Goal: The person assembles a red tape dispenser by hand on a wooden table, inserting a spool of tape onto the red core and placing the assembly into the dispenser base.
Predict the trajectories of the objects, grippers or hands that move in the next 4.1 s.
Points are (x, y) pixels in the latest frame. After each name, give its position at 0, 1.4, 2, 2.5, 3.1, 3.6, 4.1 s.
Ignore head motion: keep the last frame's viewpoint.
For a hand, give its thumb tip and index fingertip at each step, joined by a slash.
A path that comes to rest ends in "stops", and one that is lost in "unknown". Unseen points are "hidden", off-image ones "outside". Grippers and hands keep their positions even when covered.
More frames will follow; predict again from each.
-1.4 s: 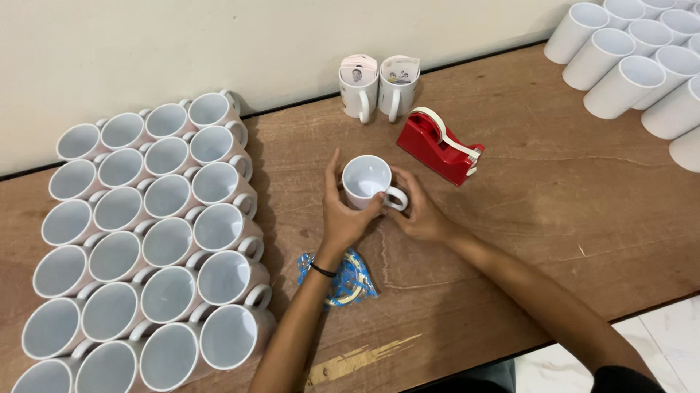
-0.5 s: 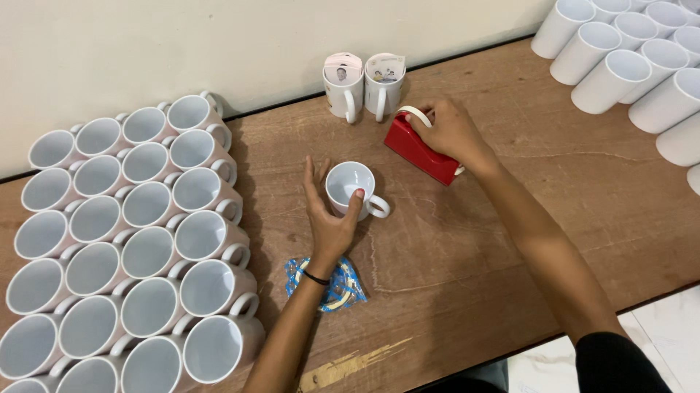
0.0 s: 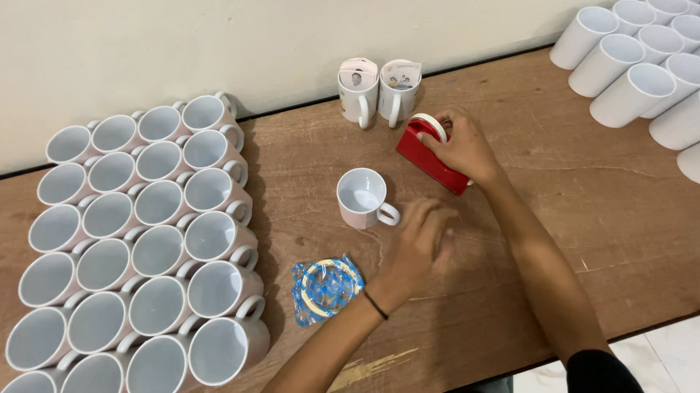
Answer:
red spool core: (425, 131) (414, 131) (467, 97) (439, 129) (393, 144) (384, 140) (387, 140)
thin, nearly empty white tape roll: (429, 126) (417, 121) (469, 96) (443, 124) (389, 147) (383, 144) (391, 137)
red tape dispenser base: (431, 160) (432, 167) (441, 164) (421, 178) stops
left hand: (453, 228)/(458, 212) (435, 169)/(393, 145) (447, 160)/(405, 139) (432, 134)/(409, 112) (389, 156)/(362, 126) (375, 151)/(358, 126) (408, 163)/(370, 120)
right hand: (420, 133)/(434, 120) (426, 130)/(435, 124) (486, 88)/(474, 87) (440, 166)/(455, 135) (405, 171)/(411, 156) (403, 160)/(404, 151) (409, 163)/(412, 140)

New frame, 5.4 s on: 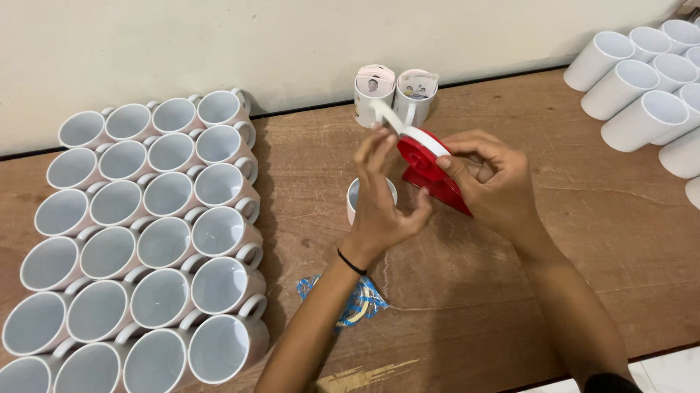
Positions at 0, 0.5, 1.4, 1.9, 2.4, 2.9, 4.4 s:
red spool core: (422, 155) (419, 154) (343, 153) (368, 172) (378, 186) (378, 177) (304, 156)
thin, nearly empty white tape roll: (424, 143) (420, 147) (442, 182) (431, 147) (404, 145) (402, 146) (361, 112)
left hand: (424, 188)/(394, 138) (438, 180)/(411, 133) (308, 155)/(339, 122) (380, 151)/(383, 132) (389, 152)/(393, 149) (391, 150)/(397, 151) (264, 149)/(277, 144)
right hand: (440, 157)/(443, 146) (430, 165)/(439, 145) (441, 181)/(440, 184) (457, 132)/(437, 137) (438, 143)/(448, 108) (430, 144)/(428, 136) (382, 117)/(382, 98)

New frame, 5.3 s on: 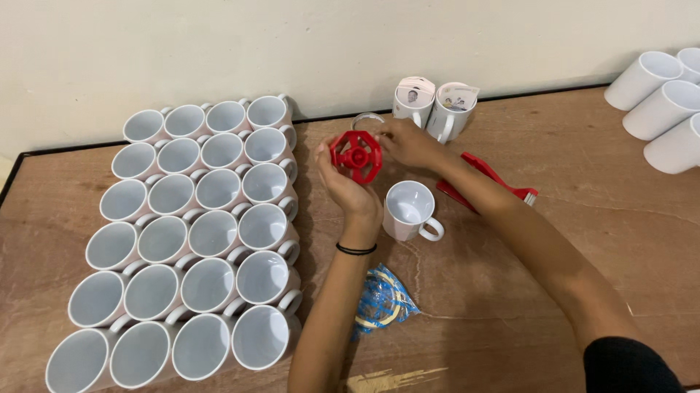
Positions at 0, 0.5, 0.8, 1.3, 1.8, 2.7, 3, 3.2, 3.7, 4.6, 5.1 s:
red spool core: (355, 157) (379, 158) (394, 167) (404, 168) (426, 185) (433, 194) (429, 197) (427, 199) (425, 198) hidden hidden
full cream masking tape roll: (377, 300) (377, 300) (379, 295) (438, 200) (433, 158) (503, 119) (503, 120) (502, 122) (492, 131) (452, 207) (453, 208)
blue printed plastic wrapper: (381, 300) (381, 300) (381, 298) (434, 203) (433, 160) (502, 119) (501, 120) (500, 122) (491, 131) (452, 204) (451, 206)
left hand: (322, 148)/(333, 141) (365, 141)/(374, 122) (386, 146)/(396, 132) (391, 137)/(407, 125) (431, 136)/(430, 149) (443, 216)/(432, 177) (435, 228)/(424, 181) (434, 226)/(424, 173) (443, 224)/(424, 169) (440, 145)/(442, 174) (467, 162)/(470, 156)
right hand: (377, 139)/(371, 144) (373, 288)/(373, 264) (377, 285)/(379, 264) (441, 183)/(432, 165) (460, 151)/(457, 128) (544, 116)/(534, 99) (542, 118)/(534, 99) (539, 120)/(530, 103) (529, 128)/(526, 106) (480, 158)/(472, 153) (472, 170)/(469, 155)

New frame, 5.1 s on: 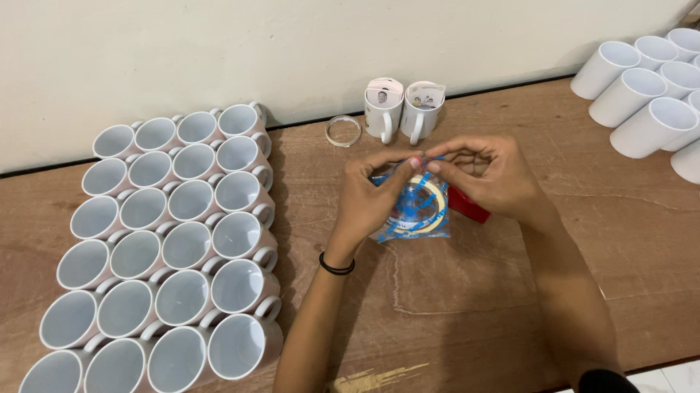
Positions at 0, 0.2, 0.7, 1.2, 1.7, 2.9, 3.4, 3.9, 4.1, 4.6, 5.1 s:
full cream masking tape roll: (416, 205) (414, 205) (411, 203) (397, 181) (314, 159) (428, 139) (422, 121) (346, 118) (319, 124) (312, 125) (388, 170)
blue printed plastic wrapper: (415, 204) (413, 204) (411, 204) (406, 192) (320, 168) (408, 185) (428, 186) (431, 181) (450, 160) (463, 155) (505, 172)
left hand: (422, 160)/(425, 154) (422, 159)/(424, 155) (399, 144)/(402, 145) (352, 133)/(363, 137) (257, 137)/(268, 132) (374, 165)/(372, 160) (388, 144)/(406, 146) (318, 146)/(345, 142) (291, 143)/(320, 137) (297, 131)/(311, 121) (448, 181)/(439, 165)
right hand: (431, 168)/(428, 153) (427, 162)/(424, 151) (407, 163)/(409, 173) (459, 182)/(462, 179) (520, 149)/(515, 145) (459, 140)/(454, 131) (459, 138)/(448, 122) (431, 163)/(421, 158) (451, 143)/(438, 134) (458, 140)/(452, 133) (542, 119)/(523, 163)

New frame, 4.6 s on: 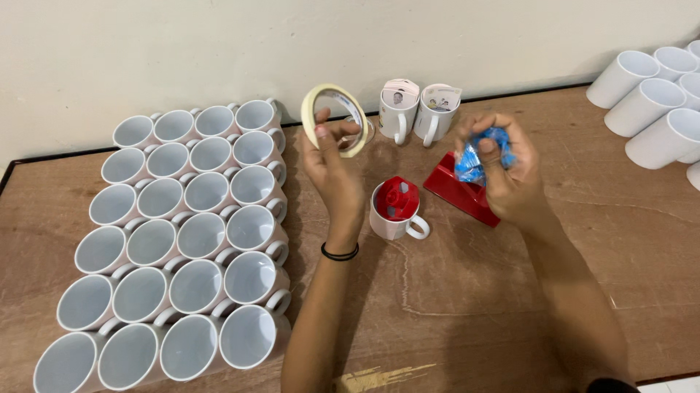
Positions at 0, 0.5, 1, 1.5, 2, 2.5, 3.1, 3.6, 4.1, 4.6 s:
full cream masking tape roll: (335, 120) (407, 167) (400, 160) (408, 160) (424, 163) (406, 155) (294, 143) (289, 145) (302, 144) (350, 143)
blue printed plastic wrapper: (483, 155) (525, 174) (497, 166) (479, 146) (468, 160) (452, 151) (346, 116) (350, 128) (348, 120) (348, 111)
left hand: (320, 125)/(333, 116) (467, 180)/(457, 165) (456, 163)/(447, 154) (451, 158)/(441, 148) (460, 166)/(458, 145) (428, 170)/(438, 119) (312, 141)/(292, 105) (307, 140)/(288, 105) (291, 139)/(312, 111) (305, 128)/(336, 160)
right hand: (480, 140)/(473, 133) (565, 123)/(543, 166) (546, 145)/(509, 148) (491, 135)/(491, 114) (472, 158)/(456, 124) (457, 144)/(440, 140) (364, 117)/(351, 113) (350, 133)/(351, 121) (344, 121)/(349, 108) (367, 83)/(356, 86)

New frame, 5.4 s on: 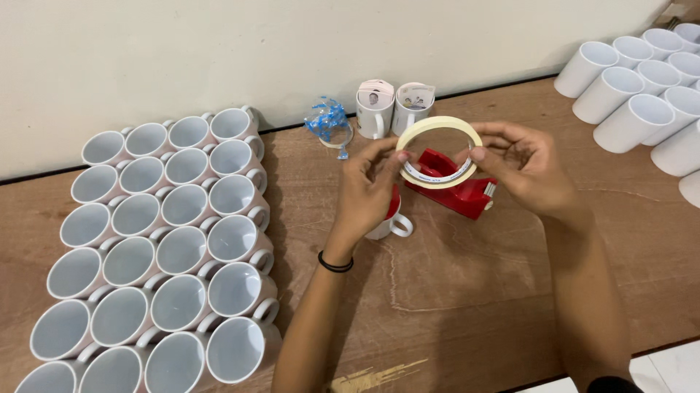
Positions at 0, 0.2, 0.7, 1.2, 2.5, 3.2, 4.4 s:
red spool core: (392, 203) (392, 203) (379, 192) (409, 163) (405, 161) (417, 157) (399, 152)
full cream masking tape roll: (439, 152) (383, 115) (371, 135) (358, 159) (413, 159) (423, 157) (397, 145)
left hand: (404, 154)/(408, 140) (353, 131)/(359, 120) (348, 137)/(338, 108) (359, 140)/(364, 117) (379, 135)/(391, 118) (380, 140)/(389, 137) (363, 137)/(371, 137)
right hand: (470, 153)/(461, 133) (424, 183)/(419, 140) (386, 220)/(379, 172) (409, 202)/(434, 140) (423, 165)/(428, 117) (467, 130)/(435, 133) (411, 180)/(410, 182)

